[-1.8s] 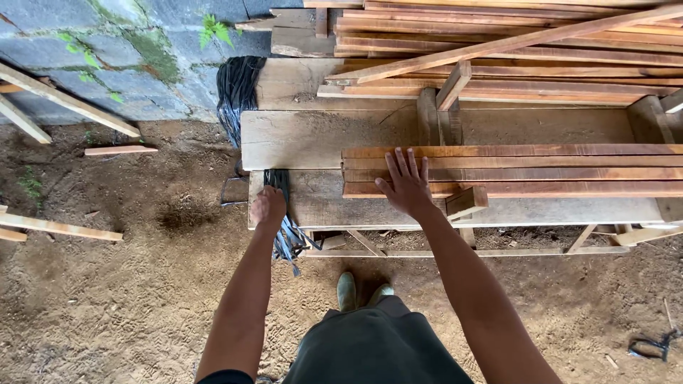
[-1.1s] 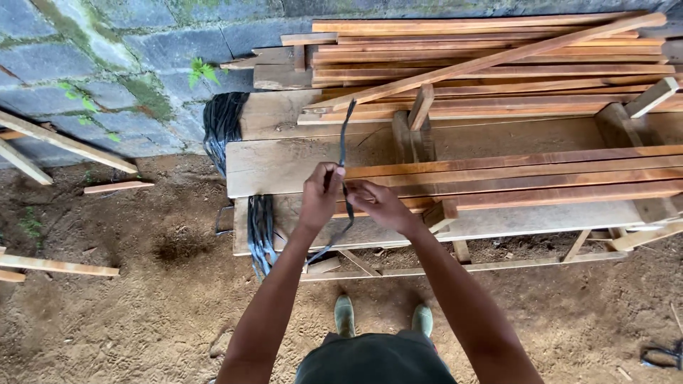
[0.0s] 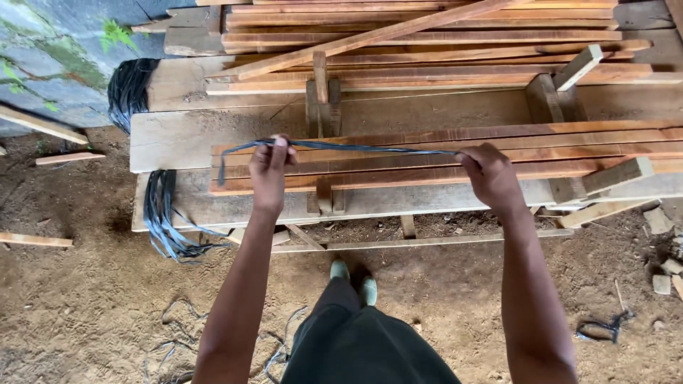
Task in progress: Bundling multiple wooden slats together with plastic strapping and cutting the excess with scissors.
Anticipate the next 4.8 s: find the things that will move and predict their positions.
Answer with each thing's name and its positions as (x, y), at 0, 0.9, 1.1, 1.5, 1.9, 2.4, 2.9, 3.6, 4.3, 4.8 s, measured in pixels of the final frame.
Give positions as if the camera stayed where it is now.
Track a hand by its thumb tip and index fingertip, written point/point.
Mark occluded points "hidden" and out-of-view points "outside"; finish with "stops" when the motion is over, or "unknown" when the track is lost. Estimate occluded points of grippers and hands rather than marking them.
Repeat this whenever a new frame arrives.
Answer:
black plastic strap: (357, 148) (354, 140) (362, 128) (399, 131) (397, 140) (406, 127) (395, 120) (401, 127) (401, 129) (377, 192)
left hand: (278, 140)/(288, 139) (325, 133)/(329, 132) (314, 122)/(320, 121) (371, 130)/(374, 131) (369, 130)/(373, 131) (350, 128)/(355, 128) (394, 167)/(396, 162) (382, 211)/(392, 195) (384, 188)/(379, 185) (368, 212)/(375, 208)
right hand: (461, 158)/(456, 154) (382, 151)/(369, 140) (414, 139)/(399, 130) (399, 137)/(393, 115) (409, 146)/(398, 136) (435, 128)/(431, 125) (425, 120)/(418, 117) (415, 121)/(406, 123) (413, 127)/(402, 126) (405, 132)/(403, 122)

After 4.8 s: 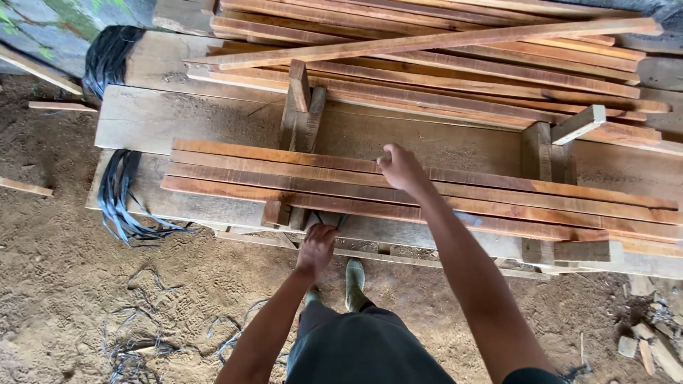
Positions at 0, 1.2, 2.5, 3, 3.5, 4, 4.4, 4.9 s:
black plastic strap: (341, 220) (356, 212) (322, 167) (299, 185) (311, 172) (315, 172) (317, 175) (328, 169)
left hand: (331, 237)/(339, 234) (316, 283)/(323, 277) (309, 189)/(321, 177) (283, 150)/(288, 147) (309, 157)/(314, 154) (318, 147)/(316, 145) (321, 153)/(319, 151) (330, 166)/(332, 166)
right hand: (378, 165)/(381, 153) (368, 219)/(366, 212) (339, 112)/(334, 111) (329, 151)/(327, 153) (332, 133)/(329, 131) (328, 150)/(327, 145) (330, 151)/(330, 150) (340, 145)/(337, 150)

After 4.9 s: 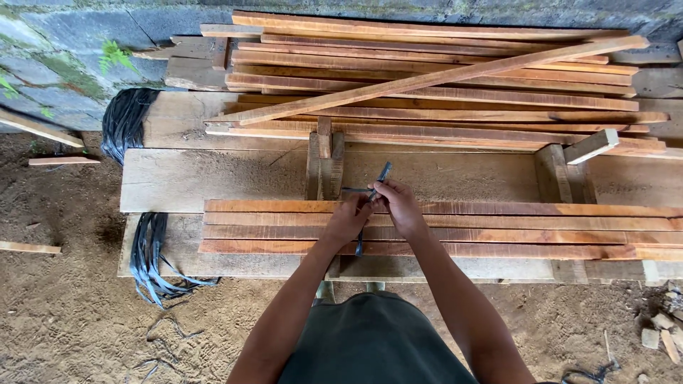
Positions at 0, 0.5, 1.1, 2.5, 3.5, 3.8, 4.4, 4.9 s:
black plastic strap: (365, 208) (363, 219) (353, 217) (357, 213) stops
left hand: (368, 205)/(367, 203) (359, 197)/(363, 206) (348, 190)/(358, 193) (354, 186)/(357, 191) (356, 196)/(356, 188) (360, 199)/(360, 196) (348, 201)/(343, 207) (349, 187)/(352, 190)
right hand: (375, 184)/(372, 189) (377, 202)/(375, 204) (369, 206)/(362, 199) (362, 191)/(362, 190) (362, 191)/(359, 187) (363, 195)/(363, 190) stops

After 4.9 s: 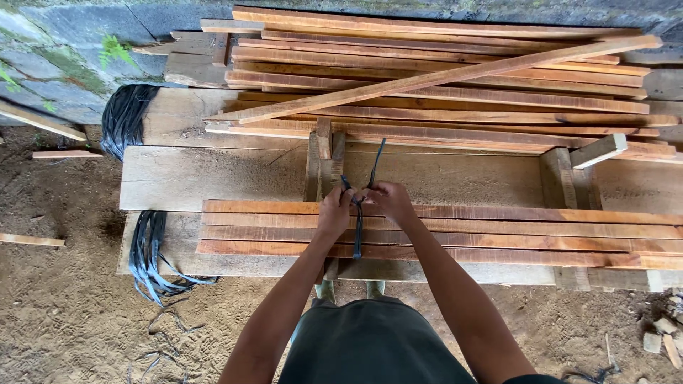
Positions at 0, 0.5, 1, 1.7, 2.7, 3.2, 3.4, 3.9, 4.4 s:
left hand: (351, 189)/(354, 191) (349, 180)/(358, 188) (343, 183)/(354, 185) (349, 190)/(358, 197) (352, 197)/(358, 207) (352, 193)/(357, 206) (349, 189)/(358, 198) (351, 206)/(352, 209) (354, 212)/(354, 215)
right hand: (367, 193)/(366, 192) (364, 177)/(356, 185) (387, 172)/(379, 180) (369, 159)/(375, 166) (361, 164)/(363, 175) (357, 166)/(357, 176) (355, 175)/(359, 183) (355, 154)/(354, 173) (353, 168)/(358, 179)

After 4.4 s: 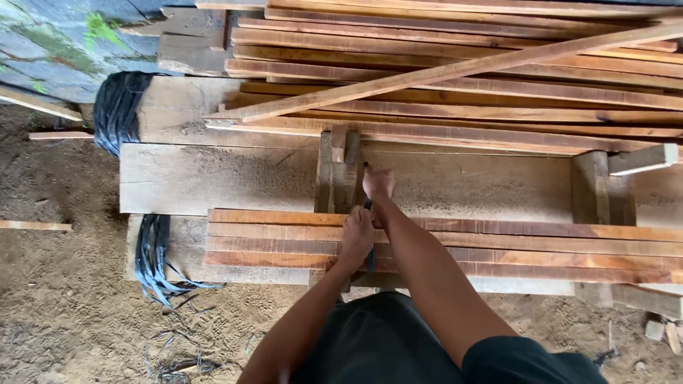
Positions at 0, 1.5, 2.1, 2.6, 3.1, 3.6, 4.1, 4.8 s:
left hand: (369, 221)/(370, 224) (358, 200)/(367, 212) (361, 201)/(367, 213) (357, 204)/(357, 213) (360, 210)/(363, 218) (361, 204)/(366, 214) (359, 199)/(361, 210) (360, 186)/(358, 200)
right hand: (367, 170)/(372, 182) (369, 166)/(369, 176) (362, 168)/(362, 182) (368, 169)/(366, 182) (367, 167)/(365, 181) (363, 177)/(365, 182) (384, 160)/(388, 167) (371, 236)/(370, 226)

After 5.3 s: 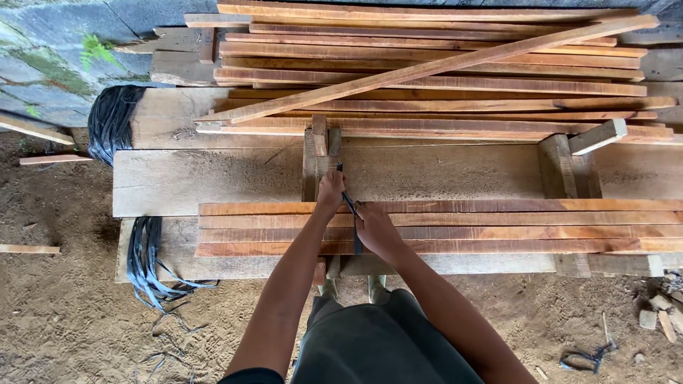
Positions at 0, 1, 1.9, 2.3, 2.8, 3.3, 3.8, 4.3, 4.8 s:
left hand: (356, 195)/(343, 185) (353, 187)/(350, 195) (356, 197)/(356, 186) (356, 200)/(348, 200) (358, 197)/(352, 195) (357, 194)/(351, 202) (357, 197)/(350, 200) (349, 205)/(339, 195) (348, 202)/(336, 197)
right hand: (357, 215)/(355, 207) (363, 209)/(359, 209) (364, 181)/(360, 194) (338, 168)/(336, 181) (348, 161)/(354, 157) (359, 207)/(353, 195) (359, 204)/(354, 197) stops

